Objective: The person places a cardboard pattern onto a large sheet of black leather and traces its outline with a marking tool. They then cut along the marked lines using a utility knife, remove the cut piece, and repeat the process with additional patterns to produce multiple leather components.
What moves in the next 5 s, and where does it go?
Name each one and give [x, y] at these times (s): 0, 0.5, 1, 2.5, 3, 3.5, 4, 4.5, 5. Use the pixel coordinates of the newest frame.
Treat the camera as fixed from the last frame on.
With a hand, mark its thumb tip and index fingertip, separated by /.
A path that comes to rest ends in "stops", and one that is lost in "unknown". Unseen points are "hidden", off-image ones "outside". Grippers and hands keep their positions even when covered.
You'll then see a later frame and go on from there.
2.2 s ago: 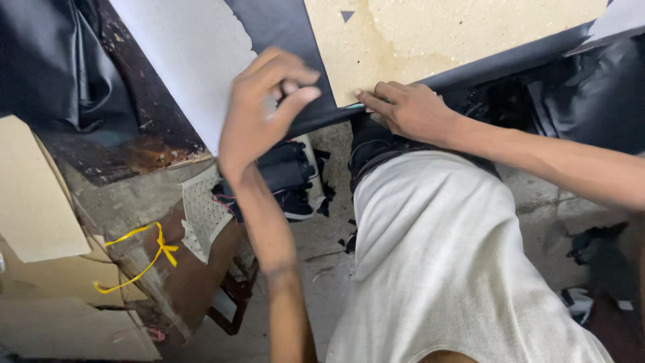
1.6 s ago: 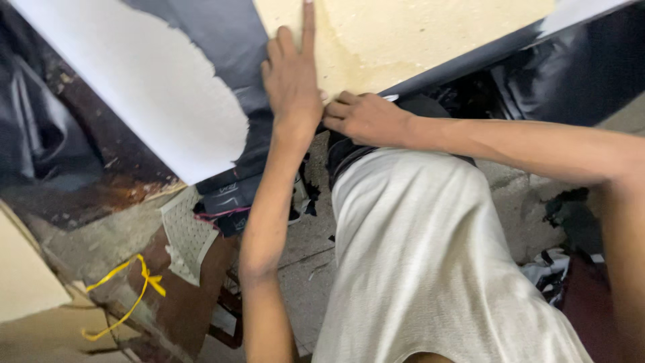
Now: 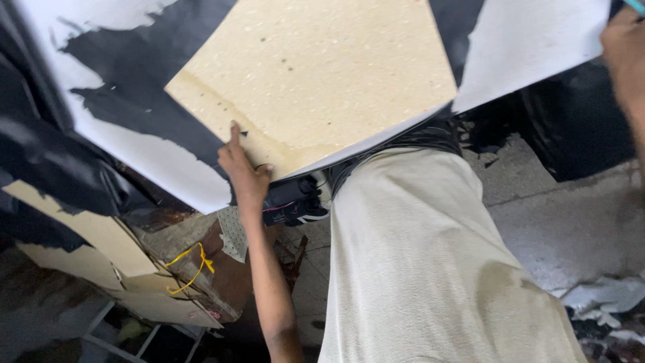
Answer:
teal utility knife: hidden [385, 78] [222, 136] [281, 116] [286, 108] [286, 98] [282, 98] [213, 119] [212, 125]
thin marking pen refill: hidden [386, 46] [219, 118] [282, 97] [292, 90] [288, 80] [283, 79] [214, 107] [216, 111]
left hand: [270, 168]/[234, 125] [263, 147]/[223, 129] [254, 149]/[224, 129] [269, 135]/[244, 107] [293, 127]/[269, 82] [296, 125]/[269, 82] [294, 125]/[264, 81] [292, 113]/[267, 82] [298, 122]/[268, 85]

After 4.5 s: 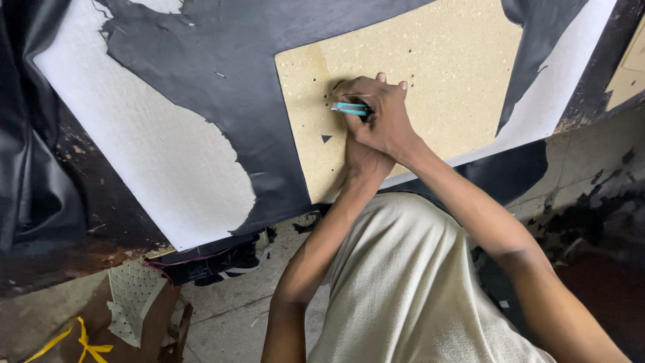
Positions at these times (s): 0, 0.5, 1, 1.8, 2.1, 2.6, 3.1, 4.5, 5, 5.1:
teal utility knife: [351, 108] [338, 115] [529, 113] [577, 120] [504, 127] [511, 116] [515, 117] [407, 68] [545, 134] [543, 126]
large cardboard pattern: [403, 91] [403, 91] [403, 91] [482, 17] outside hidden hidden hidden hidden hidden
thin marking pen refill: [353, 96] [343, 101] [529, 91] [570, 91] stops
large black leather panel: hidden hidden hidden [377, 112] [377, 112] [387, 96] [415, 96] outside outside outside
L-shaped black leather offcut: [232, 81] [232, 81] [232, 81] [232, 81] [232, 81] [206, 85] [240, 89] [227, 64] stops
left hand: [396, 120]/[389, 86] [406, 128]/[398, 89] [394, 96]/[375, 30] [449, 35]/[447, 53] outside [284, 188]/[278, 184] [277, 193]/[275, 190] outside outside outside
right hand: [350, 112]/[342, 100] [341, 114]/[334, 100] [527, 110]/[528, 100] [570, 110]/[560, 112] [497, 132]/[506, 121] [497, 127]/[509, 133] [491, 123]/[503, 128] [410, 73]/[408, 59] [532, 124]/[532, 132] [522, 127]/[534, 133]

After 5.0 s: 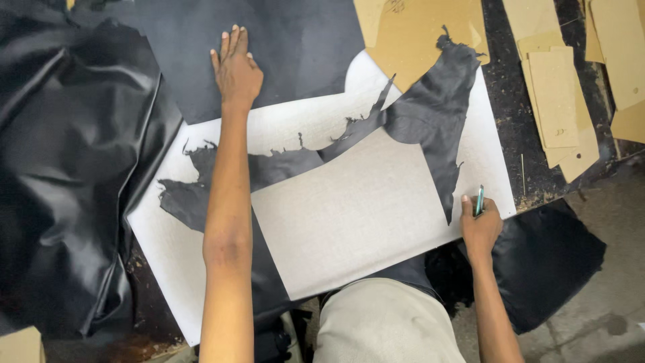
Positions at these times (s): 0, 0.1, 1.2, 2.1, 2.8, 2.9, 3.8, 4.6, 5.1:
teal utility knife: [480, 201] [478, 194] [437, 158] [398, 145] [310, 104] [324, 117] hidden [341, 120] [338, 120]
large black leather panel: [247, 50] [242, 29] [262, 48] [311, 74] [292, 191] [283, 194] [275, 192] [268, 189] [279, 190]
L-shaped black leather offcut: [202, 197] [202, 197] [227, 194] [190, 183] stops
pointed black leather offcut: [433, 106] [433, 106] [384, 185] [404, 168] stops
left hand: [245, 56]/[238, 29] [252, 42]/[236, 14] [298, 205]/[292, 201] [285, 155]/[292, 145] [175, 223]/[179, 219] [179, 230]/[180, 225] [194, 244]/[182, 234] [197, 247]/[190, 235] [190, 241]/[178, 231]
right hand: [459, 194]/[469, 201] [456, 198]/[474, 202] [422, 170]/[430, 169] [371, 167]/[388, 121] [299, 125]/[306, 114] [315, 133]/[324, 124] [329, 126]/[341, 129] [322, 137]/[337, 125] [324, 128]/[343, 132]

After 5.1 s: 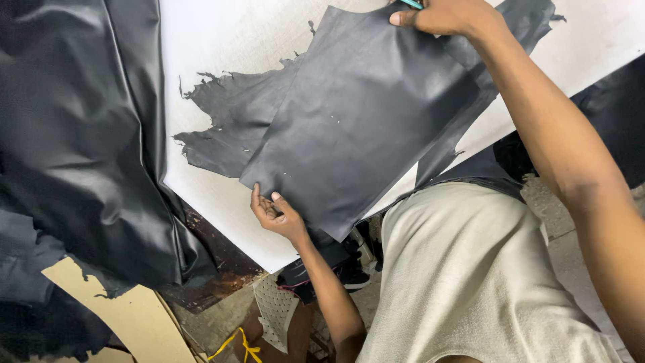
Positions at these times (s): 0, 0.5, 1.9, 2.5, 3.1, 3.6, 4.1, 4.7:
teal utility knife: [411, 4] [387, 10] hidden hidden [542, 4] [551, 6] [543, 21] outside
large black leather panel: [358, 121] [354, 126] [360, 124] outside hidden hidden hidden hidden
pointed black leather offcut: [514, 35] [514, 35] [514, 35] [514, 35] [465, 43] [457, 43] [466, 40] [442, 52]
left hand: [272, 194]/[257, 186] [272, 198]/[266, 189] [279, 191]/[275, 183] [226, 45]/[212, 18] [419, 2]/outside [409, 110]/[401, 119] [466, 62]/[452, 28] [554, 89]/[552, 48]
right hand: [393, 21]/[417, 21] [379, 22]/[384, 4] unknown

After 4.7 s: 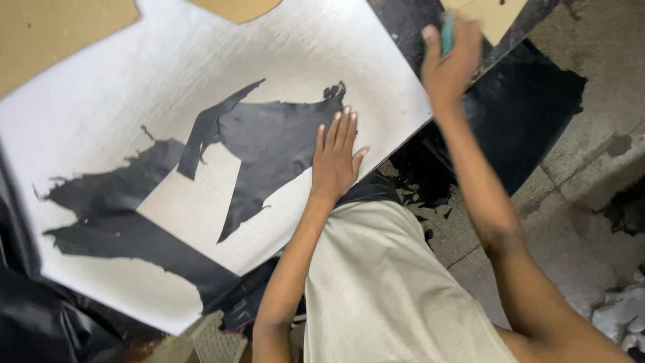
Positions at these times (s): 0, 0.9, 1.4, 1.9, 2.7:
teal utility knife: [446, 34] outside [340, 103] [350, 123] [257, 146]
small rectangular cardboard pattern: hidden outside [295, 146] [283, 153] [270, 147]
left hand: [363, 148]/[349, 114] [257, 195]/[237, 179] [254, 201]/[235, 182] [261, 200]/[243, 182] [304, 193]/[272, 164]
right hand: [428, 36]/[447, 28] outside [324, 113]/[327, 111] [327, 130]/[334, 119] [277, 151]/[256, 134]

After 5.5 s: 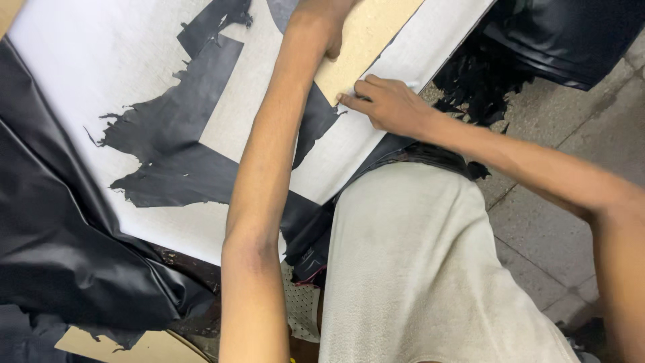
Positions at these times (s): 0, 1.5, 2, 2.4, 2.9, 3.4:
teal utility knife: hidden outside outside outside [456, 8] hidden
L-shaped black leather offcut: [176, 151] [176, 151] [176, 151] [176, 151] [176, 151] [202, 151]
pointed black leather offcut: [314, 116] [314, 116] [342, 54] [330, 43] [313, 244] hidden
small rectangular cardboard pattern: [368, 40] outside hidden hidden hidden hidden
left hand: [333, 21]/outside outside [363, 80]/[355, 58] [356, 84]/[342, 77] [334, 243]/[315, 241] [314, 217]/[315, 209]
right hand: [362, 100]/[340, 94] outside outside outside [454, 23]/[450, 17] [140, 122]/[127, 106]

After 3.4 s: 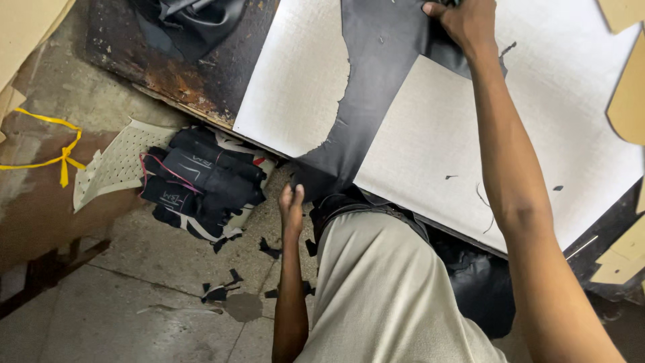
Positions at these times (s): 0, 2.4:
L-shaped black leather offcut: [383, 66] [514, 183]
left hand: [300, 187]/[304, 185] [481, 174]/[487, 144]
right hand: [426, 9]/[446, 2] outside

